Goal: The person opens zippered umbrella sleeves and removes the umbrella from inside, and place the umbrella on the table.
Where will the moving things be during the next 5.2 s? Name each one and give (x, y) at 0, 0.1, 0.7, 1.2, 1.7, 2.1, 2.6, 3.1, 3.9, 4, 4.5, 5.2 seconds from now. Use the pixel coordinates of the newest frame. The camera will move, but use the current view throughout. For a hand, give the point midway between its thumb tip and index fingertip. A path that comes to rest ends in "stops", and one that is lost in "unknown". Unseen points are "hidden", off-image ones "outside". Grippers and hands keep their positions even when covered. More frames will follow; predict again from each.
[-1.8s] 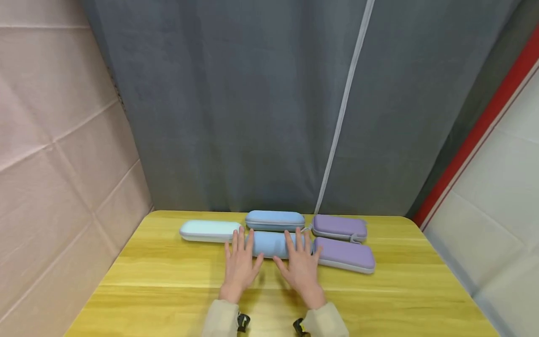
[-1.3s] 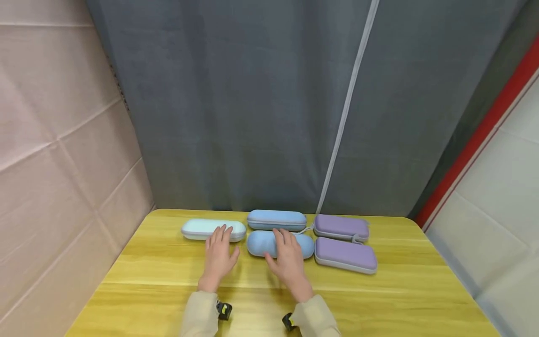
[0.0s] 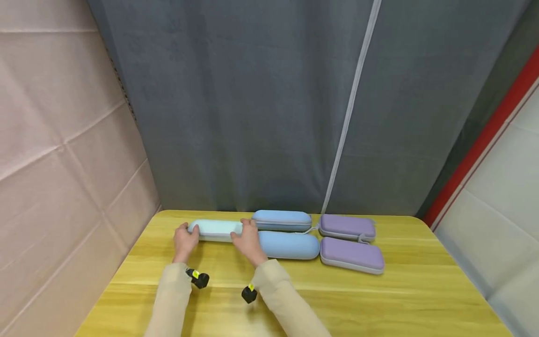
mint green zippered umbrella case: (218, 230) (218, 230) (216, 232) (212, 237) (207, 250) (209, 262) (229, 270) (258, 276) (278, 279) (277, 280) (278, 282) (278, 286)
left hand: (187, 226) (188, 227) (187, 228) (182, 234) (176, 249) (177, 262) (198, 267) (227, 273) (250, 280) (251, 280) (250, 284) (250, 287)
right hand: (235, 227) (234, 228) (239, 235) (235, 239) (231, 254) (236, 264) (256, 274) (286, 280) (307, 278) stops

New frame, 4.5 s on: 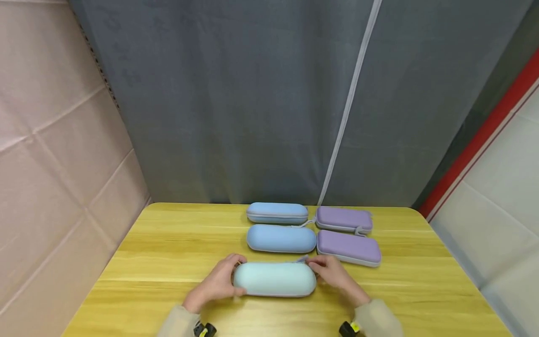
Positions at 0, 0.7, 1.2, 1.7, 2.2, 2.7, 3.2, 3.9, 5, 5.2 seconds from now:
mint green zippered umbrella case: (275, 279) (274, 282) (276, 283) (277, 285) (275, 285) (275, 285) (275, 286) (275, 285) (273, 289) (273, 292)
left hand: (246, 280) (246, 284) (253, 283) (253, 284) (251, 284) (252, 284) (251, 284) (251, 284) (249, 299) (249, 305)
right hand: (308, 267) (305, 270) (306, 270) (310, 274) (318, 282) (319, 292) (320, 298) (317, 306) (302, 309) (301, 309)

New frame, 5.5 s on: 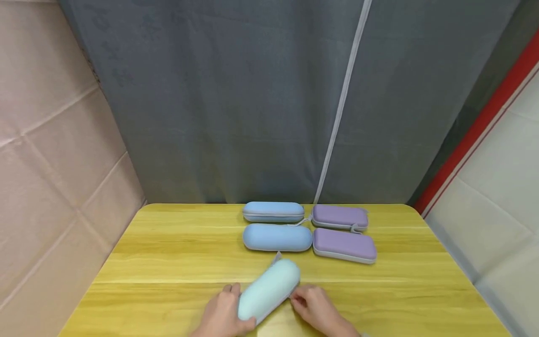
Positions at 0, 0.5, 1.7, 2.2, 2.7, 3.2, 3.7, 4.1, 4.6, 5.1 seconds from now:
mint green zippered umbrella case: (269, 292) (266, 291) (260, 298) (258, 301) (258, 302) (263, 303) (267, 300) (268, 298) (269, 294) (268, 293)
left hand: (247, 312) (253, 319) (257, 260) (261, 271) (261, 272) (256, 275) (251, 276) (249, 277) stops
right hand: (290, 305) (282, 306) (278, 305) (276, 306) (276, 305) (280, 300) (285, 300) (293, 302) (302, 304) (309, 307)

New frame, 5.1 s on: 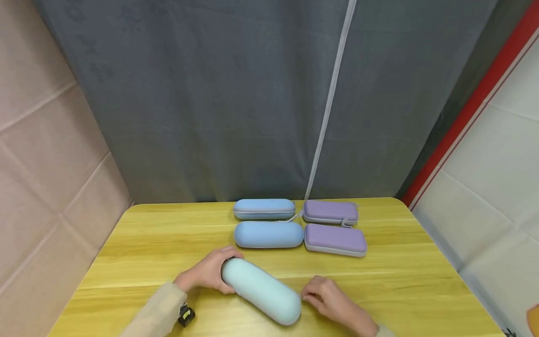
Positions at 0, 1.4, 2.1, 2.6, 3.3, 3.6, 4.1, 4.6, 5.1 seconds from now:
mint green zippered umbrella case: (261, 290) (262, 278) (261, 278) (261, 278) (261, 279) (260, 279) (265, 284) (267, 290) (265, 293)
left hand: (239, 278) (239, 282) (235, 283) (235, 283) (235, 283) (235, 283) (237, 270) (245, 257) (257, 253)
right hand: (302, 302) (296, 302) (287, 300) (271, 303) (262, 297) (287, 274) (292, 301) (279, 322) (270, 329)

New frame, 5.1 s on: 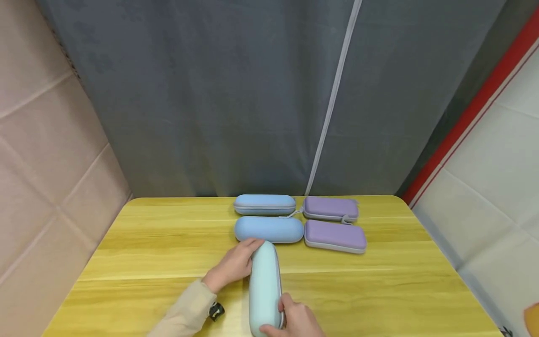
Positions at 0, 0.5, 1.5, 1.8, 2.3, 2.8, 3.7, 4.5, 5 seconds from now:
mint green zippered umbrella case: (265, 288) (262, 288) (258, 288) (258, 288) (258, 287) (260, 288) (262, 287) (262, 289) (254, 290)
mint green folded umbrella: hidden hidden (268, 288) (269, 288) (269, 288) (272, 288) (273, 287) (275, 287) (286, 282)
left hand: (257, 249) (261, 256) (252, 260) (251, 262) (251, 264) (253, 263) (255, 266) (253, 266) (246, 269)
right hand: (270, 324) (279, 304) (268, 275) (264, 277) (262, 283) (266, 278) (267, 275) (268, 275) (281, 267)

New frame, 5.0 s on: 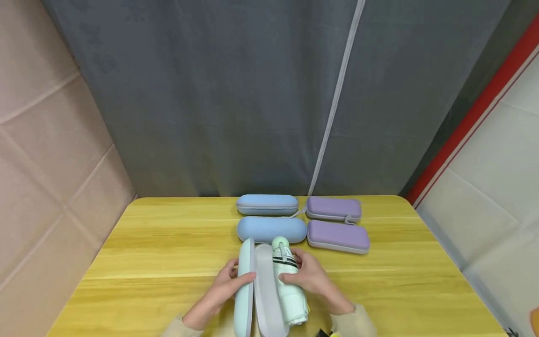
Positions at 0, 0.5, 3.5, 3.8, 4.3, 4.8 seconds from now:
mint green zippered umbrella case: (257, 290) (220, 290) (109, 294) (105, 295) (86, 299) (86, 299)
mint green folded umbrella: (289, 282) (329, 281) (420, 297) (420, 297) (426, 297) (426, 297)
left hand: (249, 269) (207, 273) (101, 288) (92, 287) (124, 268) (192, 249)
right hand: (284, 267) (325, 264) (412, 278) (404, 269) (375, 261) (334, 253)

